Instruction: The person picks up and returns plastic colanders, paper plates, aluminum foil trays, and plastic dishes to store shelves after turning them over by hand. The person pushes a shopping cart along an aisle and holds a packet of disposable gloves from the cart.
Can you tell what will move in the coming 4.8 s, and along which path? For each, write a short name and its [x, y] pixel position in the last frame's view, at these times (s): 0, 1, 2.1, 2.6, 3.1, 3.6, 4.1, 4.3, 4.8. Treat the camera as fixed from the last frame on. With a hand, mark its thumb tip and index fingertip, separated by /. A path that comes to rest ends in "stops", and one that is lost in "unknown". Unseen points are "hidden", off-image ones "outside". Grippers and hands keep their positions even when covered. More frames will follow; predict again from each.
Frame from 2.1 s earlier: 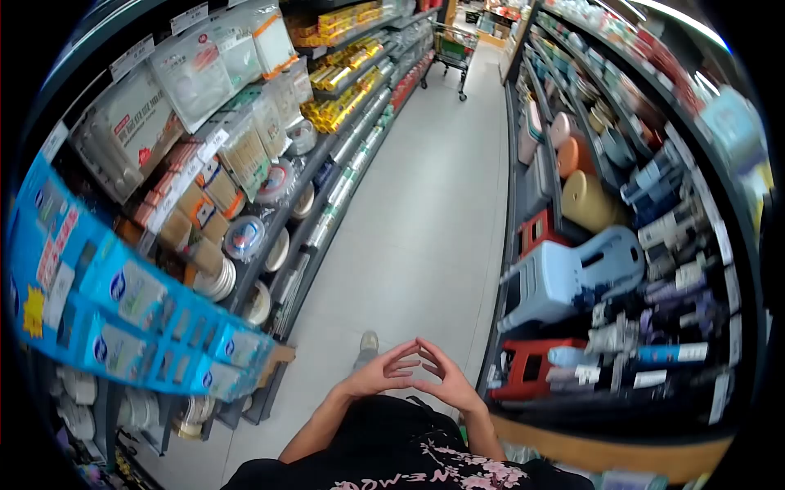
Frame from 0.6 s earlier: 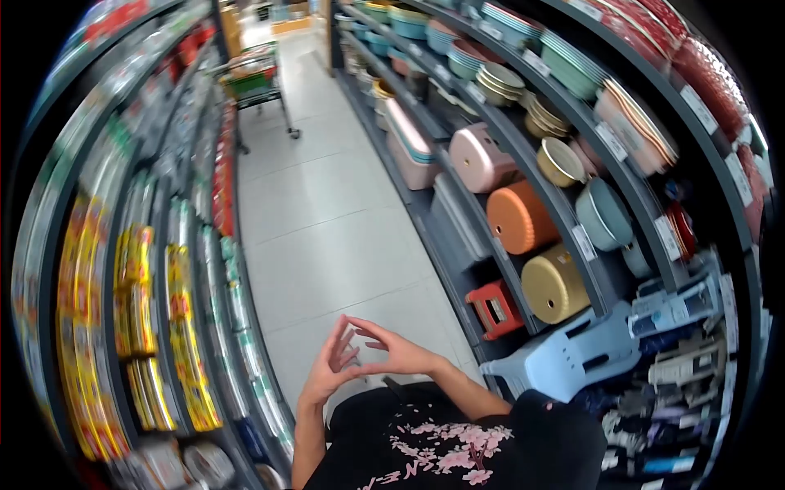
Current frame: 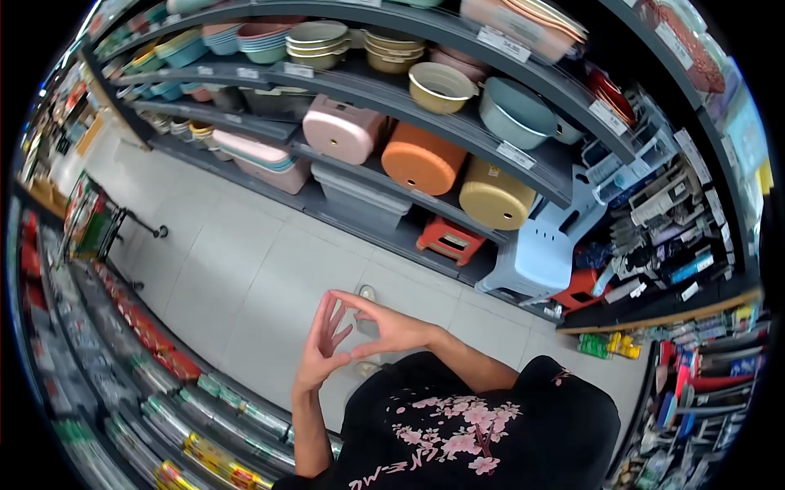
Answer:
white slotted plastic colander: [443, 82] [443, 82] [408, 78] [393, 65] [409, 78] [419, 93] [426, 127] [420, 129] [441, 130]
tan translucent plastic bowl: [438, 98] [438, 98] hidden [371, 93] [391, 94] [387, 78] [386, 89] [380, 88] [371, 78]
left hand: [357, 357]/[330, 293] [419, 100]/[411, 71] [374, 87]/[374, 73] [360, 70]/[361, 48] [381, 70]/[387, 35] [382, 82]/[404, 49] [367, 98]/[399, 65] [361, 100]/[396, 62] [356, 89]/[378, 52]
right hand: [357, 357]/[338, 293] [454, 99]/[466, 95] [442, 94]/[464, 85] [412, 66]/[448, 68] [431, 98]/[427, 100] [426, 130]/[415, 113] [409, 117]/[401, 116] [403, 116]/[401, 119] [434, 121]/[434, 118]

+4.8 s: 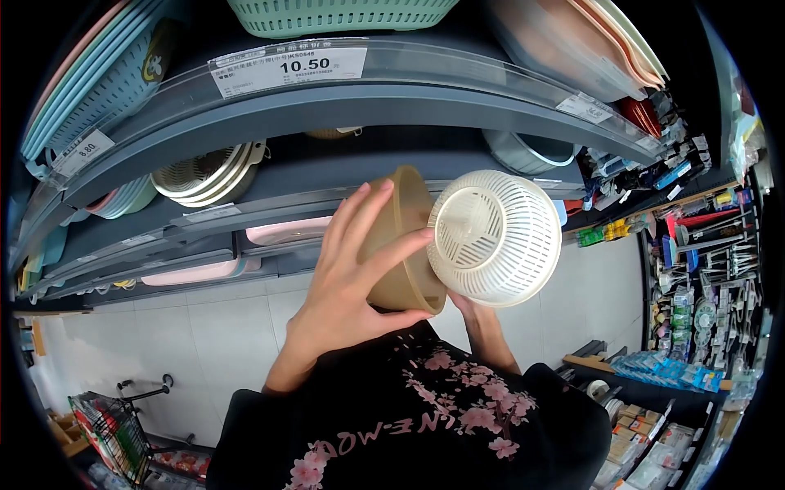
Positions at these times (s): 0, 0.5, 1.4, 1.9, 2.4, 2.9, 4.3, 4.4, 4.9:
white slotted plastic colander: [495, 238] [492, 235] [411, 250] [451, 240] [381, 253] [349, 234] [353, 219] [353, 220] [406, 182]
tan translucent plastic bowl: [400, 243] [396, 242] [367, 271] [364, 266] [333, 275] [349, 284] [355, 270] [354, 272] [362, 214]
left hand: [423, 311]/[435, 237] [416, 312]/[417, 243] [416, 327]/[401, 269] [399, 337]/[362, 246] [386, 329]/[364, 252] [339, 290]/[286, 201] [335, 277]/[278, 188] [338, 276]/[281, 188] [407, 243]/[360, 154]
right hand: [493, 240]/[472, 214] [488, 244]/[467, 217] [445, 233]/[442, 220] [438, 240]/[428, 235] [418, 232]/[412, 221] [430, 228]/[419, 219] [430, 226]/[428, 198] [431, 229]/[427, 199] [471, 194]/[464, 166]

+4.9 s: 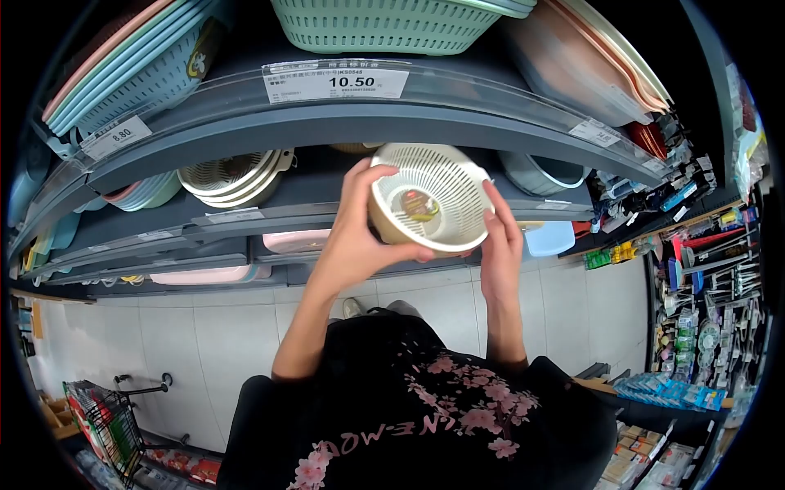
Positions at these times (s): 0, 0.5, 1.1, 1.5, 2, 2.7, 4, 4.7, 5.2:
white slotted plastic colander: [429, 197] [461, 164] [464, 162] [464, 162] [464, 162] hidden hidden hidden hidden
tan translucent plastic bowl: [386, 225] [452, 187] [450, 188] [450, 188] [450, 188] hidden hidden hidden hidden
left hand: [430, 254]/[390, 168] [452, 183]/[427, 144] [483, 271]/[469, 218] [472, 356]/[429, 309] [374, 456]/[313, 429] outside [113, 454]/[113, 450] [109, 481]/[114, 477] [108, 472]/[107, 472]
right hand: [489, 211]/[483, 185] [509, 166]/[502, 152] [508, 268]/[508, 220] [469, 349]/[430, 292] [379, 463]/[312, 404] outside [105, 457]/[116, 464] unknown

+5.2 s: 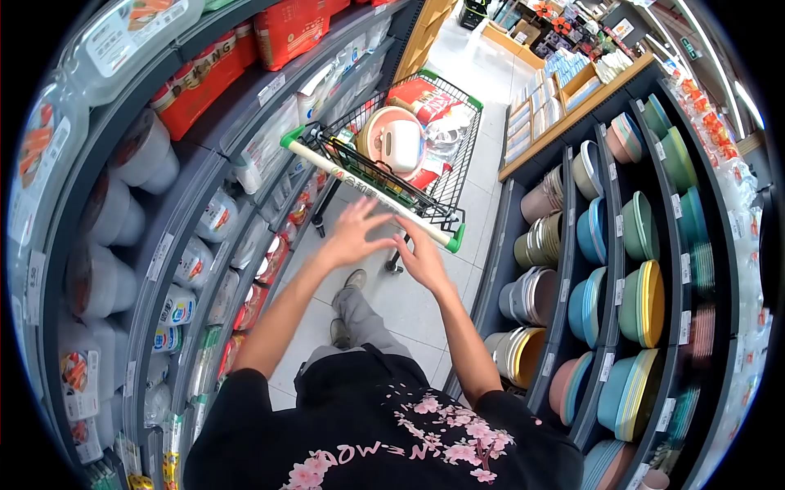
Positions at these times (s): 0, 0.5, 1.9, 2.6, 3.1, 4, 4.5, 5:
wire shopping cart with green trim: [405, 149] [402, 144] [415, 163] [432, 181] [434, 192] [429, 215] stops
left hand: [395, 243]/[388, 212] [333, 190]/[338, 171] [347, 218]/[343, 212] [365, 241]/[363, 237] [366, 261]/[361, 253] [362, 309]/[358, 302] [363, 307]/[359, 300] [370, 327]/[367, 318]
right hand: [397, 239]/[402, 216] [387, 217]/[398, 214] [424, 260]/[427, 261] [441, 285]/[446, 286] [438, 307]/[443, 308] [436, 348]/[439, 345] [437, 347]/[440, 345] [449, 358]/[452, 354]

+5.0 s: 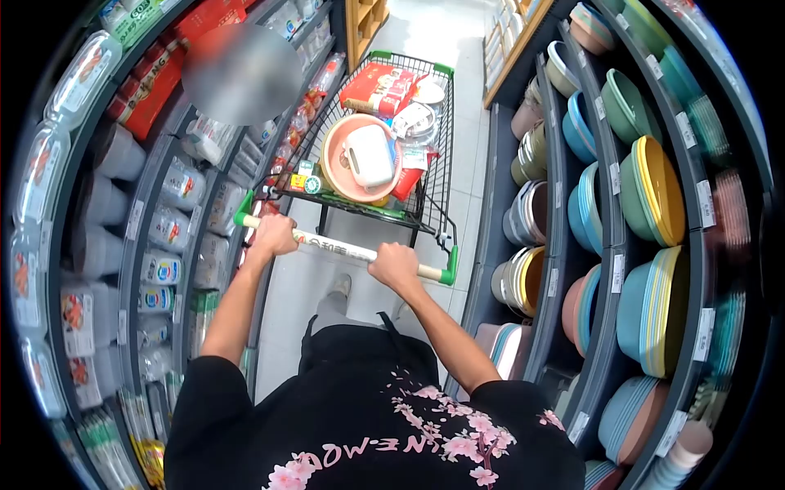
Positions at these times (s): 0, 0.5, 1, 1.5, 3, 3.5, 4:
wire shopping cart with green trim: [374, 145] [397, 167] [391, 222] [395, 312] [351, 434] [331, 459] [319, 474]
left hand: [294, 239]/[293, 232] [327, 280]/[322, 275] [346, 321]/[341, 317] [376, 384]/[370, 380] [400, 468]/[395, 467] [404, 486]/[399, 484] [421, 487]/[405, 489]
right hand: [381, 263]/[387, 260] [421, 290]/[426, 286] [436, 321]/[440, 314] [459, 367]/[464, 357] [454, 432]/[452, 423] [441, 445]/[438, 437] [432, 453]/[427, 446]

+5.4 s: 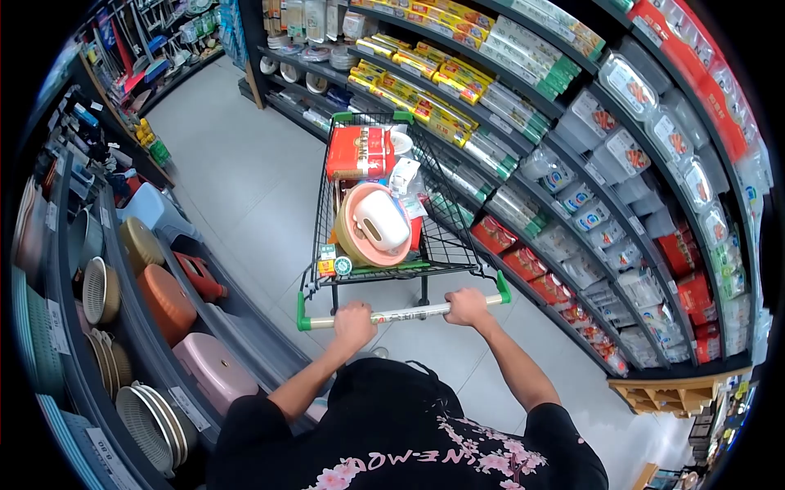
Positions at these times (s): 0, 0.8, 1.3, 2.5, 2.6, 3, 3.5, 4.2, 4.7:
wire shopping cart with green trim: [380, 206] [374, 145] [333, 120] [296, 56] [300, 53] [311, 53] [324, 67] [395, 91] [395, 91]
left hand: [374, 319]/[369, 316] [376, 265]/[364, 265] [340, 209]/[333, 229] [308, 129]/[308, 141] [310, 125]/[310, 138] [330, 121]/[330, 135] [364, 134]/[363, 147] [416, 166]/[412, 172] [383, 191]/[375, 186]
right hand: [453, 312]/[455, 307] [428, 238]/[430, 233] [397, 198]/[398, 193] [357, 114]/[357, 113] [359, 111]/[359, 110] [373, 111]/[373, 109] [403, 121]/[402, 112] [445, 145]/[454, 130] [409, 190]/[416, 174]

